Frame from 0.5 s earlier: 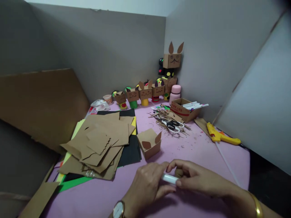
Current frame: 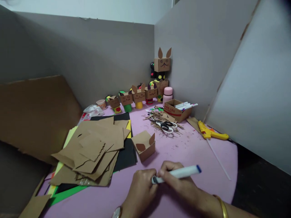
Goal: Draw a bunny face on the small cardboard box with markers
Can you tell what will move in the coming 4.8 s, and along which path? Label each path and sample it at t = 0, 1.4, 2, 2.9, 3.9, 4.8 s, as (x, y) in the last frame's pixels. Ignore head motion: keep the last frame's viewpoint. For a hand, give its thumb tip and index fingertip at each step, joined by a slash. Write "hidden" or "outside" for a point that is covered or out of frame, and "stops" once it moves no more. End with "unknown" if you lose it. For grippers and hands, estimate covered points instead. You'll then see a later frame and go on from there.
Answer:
small cardboard box with bunny ears: (144, 146) (144, 146) (149, 147) (148, 156) (149, 155) (152, 157)
thick white marker with blue end: (178, 174) (165, 150) (165, 141) (165, 152) (166, 163) (168, 164)
white and blue marker cap: (153, 180) (159, 176) stops
left hand: (157, 174)/(155, 186) (141, 152)/(124, 141) (140, 148)/(137, 136) (139, 156)/(139, 142) (143, 155)/(139, 141) (145, 159)/(140, 144)
right hand: (162, 166)/(164, 176) (156, 143)/(157, 137) (156, 139)/(158, 130) (155, 148)/(157, 138) (158, 161)/(156, 157) (158, 161)/(156, 159)

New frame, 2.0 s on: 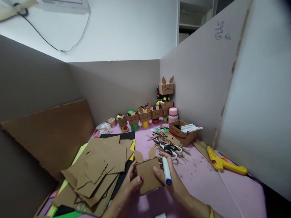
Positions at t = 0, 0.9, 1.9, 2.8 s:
small cardboard box with bunny ears: (149, 174) (148, 186) (150, 185) (152, 188)
thick white marker with blue end: (166, 170) (166, 183) (166, 198) (168, 200)
left hand: (140, 175)/(140, 160) (138, 185)/(141, 167) (142, 184)/(142, 166) (144, 189)/(143, 169)
right hand: (156, 167)/(161, 156) (154, 177)/(160, 164) (158, 194)/(155, 188) (159, 195)/(155, 192)

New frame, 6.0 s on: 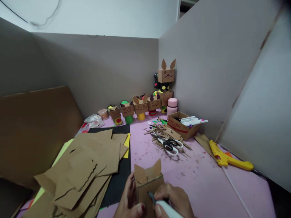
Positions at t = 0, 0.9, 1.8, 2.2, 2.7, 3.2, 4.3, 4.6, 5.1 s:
thick white marker with blue end: (167, 209) (174, 215) (175, 216) (176, 216) (176, 216) (176, 215) (189, 213) stops
right hand: (156, 204)/(156, 204) (159, 206)/(158, 204) (160, 204)/(158, 204) (160, 205)/(158, 204) (160, 205)/(157, 203) (161, 203)/(158, 204) (171, 198)/(169, 198) (169, 192)/(166, 196) (167, 197)/(164, 197)

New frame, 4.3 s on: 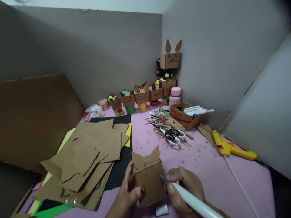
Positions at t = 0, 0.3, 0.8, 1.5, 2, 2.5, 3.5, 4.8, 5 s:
thick white marker with blue end: (190, 199) (190, 198) (189, 198) (188, 198) (188, 197) (188, 197) (187, 197) (189, 201) (179, 204)
right hand: (172, 185)/(170, 186) (170, 180)/(167, 184) (168, 184)/(165, 184) (167, 183)/(164, 183) (167, 182)/(164, 182) (166, 180)/(165, 182) (165, 180)/(164, 182) (172, 187)/(169, 187) (166, 192)/(167, 193)

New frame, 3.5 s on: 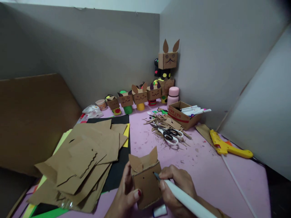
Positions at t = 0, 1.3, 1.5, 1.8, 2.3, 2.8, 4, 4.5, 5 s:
thick white marker with blue end: (184, 197) (186, 201) (177, 205) (174, 207) (173, 206) (172, 206) (171, 205) (171, 206) (172, 210)
left hand: (139, 188)/(136, 157) (136, 187)/(137, 157) (141, 191)/(137, 158) (142, 193)/(137, 157) (143, 193)/(136, 158) (142, 193)/(137, 158) (143, 193)/(138, 158) (143, 193)/(138, 158) (141, 192)/(136, 158)
right hand: (163, 181)/(162, 183) (169, 188)/(166, 188) (163, 193)/(165, 194) (160, 195)/(161, 198) (160, 193)/(161, 198) (161, 193)/(161, 198) (161, 193)/(160, 199) (161, 193)/(160, 200) (163, 198)/(164, 206)

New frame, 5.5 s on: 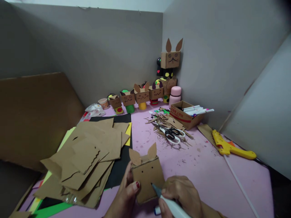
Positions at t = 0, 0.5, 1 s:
small cardboard box with bunny ears: (147, 177) (150, 180) (152, 181)
left hand: (137, 180)/(139, 155) (140, 186)/(139, 156) (143, 189)/(140, 156)
right hand: (164, 194)/(166, 202) (163, 193)/(164, 200) (162, 192)/(161, 197)

